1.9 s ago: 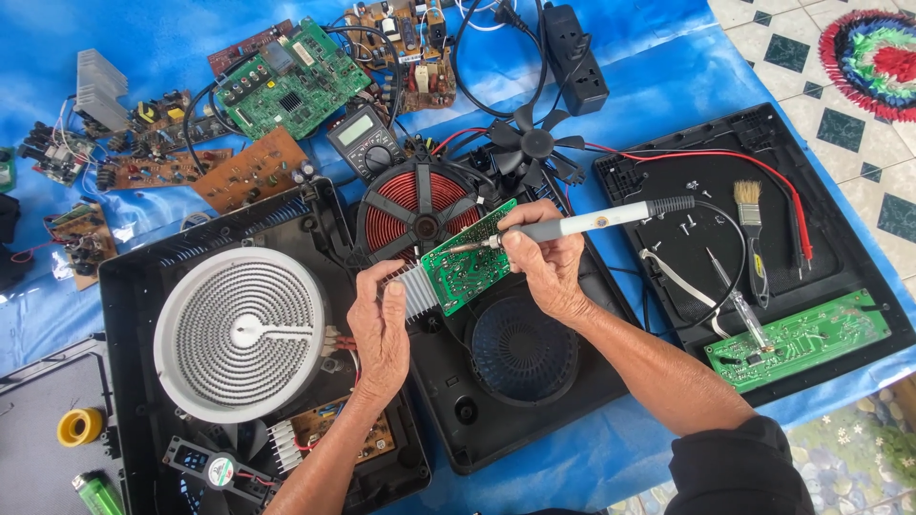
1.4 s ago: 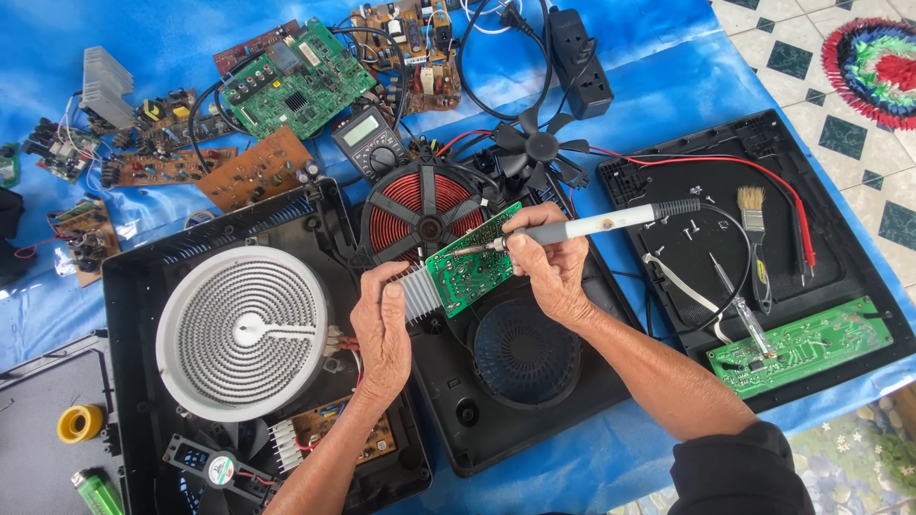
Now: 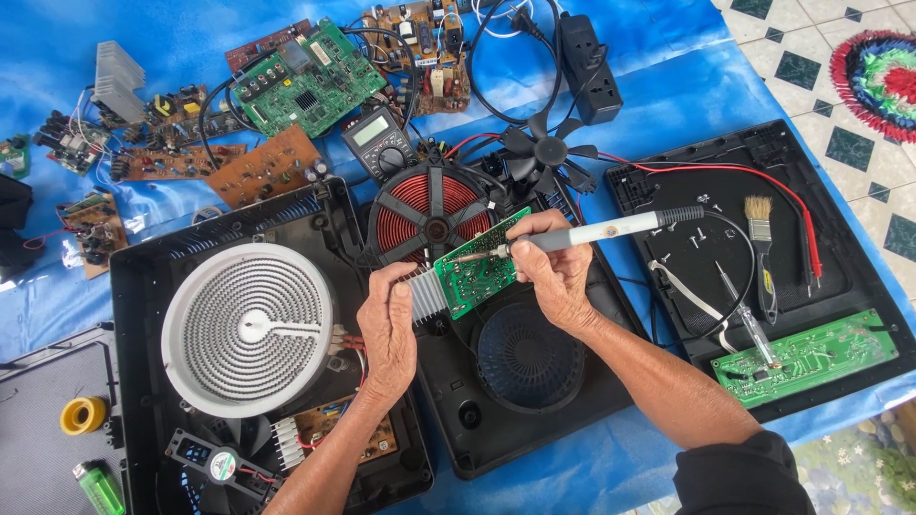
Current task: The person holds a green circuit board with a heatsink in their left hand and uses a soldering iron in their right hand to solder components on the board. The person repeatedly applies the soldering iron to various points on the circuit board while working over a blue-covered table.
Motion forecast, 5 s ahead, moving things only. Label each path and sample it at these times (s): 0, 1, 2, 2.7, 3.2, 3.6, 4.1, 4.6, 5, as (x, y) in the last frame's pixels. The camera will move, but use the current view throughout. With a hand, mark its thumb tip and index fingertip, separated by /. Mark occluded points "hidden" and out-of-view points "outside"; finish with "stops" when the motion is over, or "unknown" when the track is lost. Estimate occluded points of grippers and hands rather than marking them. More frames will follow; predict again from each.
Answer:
white and grey soldering iron: (584, 235) (586, 235) (582, 237) (580, 237) (579, 237) (575, 236) (574, 237) (590, 227) (601, 212)
right hand: (519, 237)/(511, 234) (518, 237)/(512, 233) (515, 240)/(508, 237) (513, 241)/(507, 239) (513, 242)/(506, 240) (509, 244)/(504, 243) (508, 244)/(502, 245) (526, 228)/(517, 229) (538, 214)/(531, 219)

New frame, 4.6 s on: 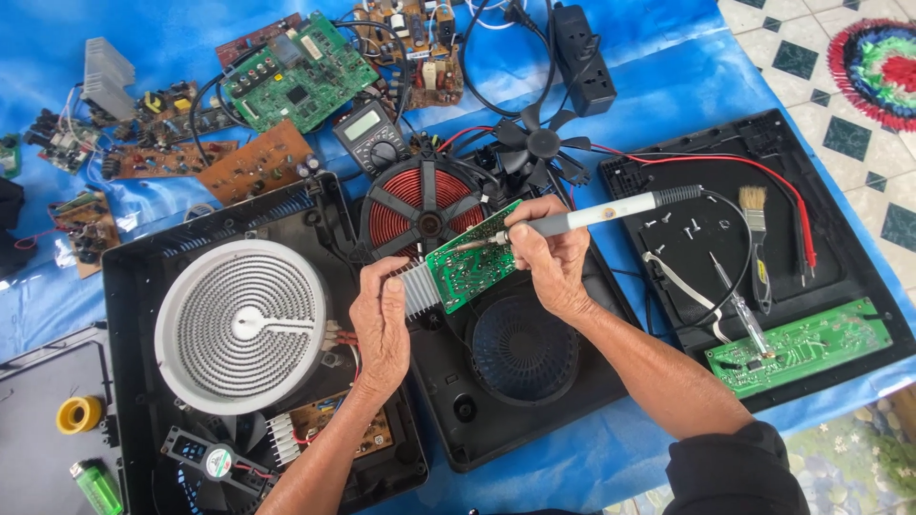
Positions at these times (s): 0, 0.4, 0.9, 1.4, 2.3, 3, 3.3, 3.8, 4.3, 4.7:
white and grey soldering iron: (581, 219) (593, 204) (586, 206) (586, 205) (589, 203) (592, 198) (598, 194) (596, 194) (607, 188) (599, 192)
right hand: (517, 221)/(509, 222) (530, 206)/(523, 212) (522, 211)/(515, 215) (522, 211)/(516, 215) (524, 210)/(517, 214) (530, 203)/(524, 210) (536, 201)/(530, 209) stops

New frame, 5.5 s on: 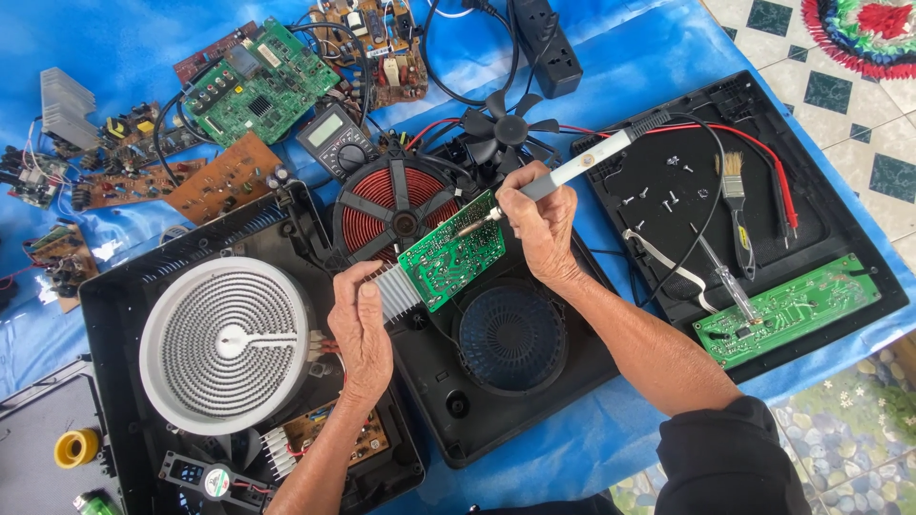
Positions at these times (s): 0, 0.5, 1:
green circuit board with heatsink: (445, 256) (445, 255) (426, 272)
white and grey soldering iron: (564, 173) (562, 172) (605, 145)
left hand: (361, 289)/(380, 268) (362, 284)/(376, 262) (383, 300)/(374, 277)
right hand: (504, 187)/(503, 198) (503, 188)/(502, 199) (608, 142)/(609, 149)

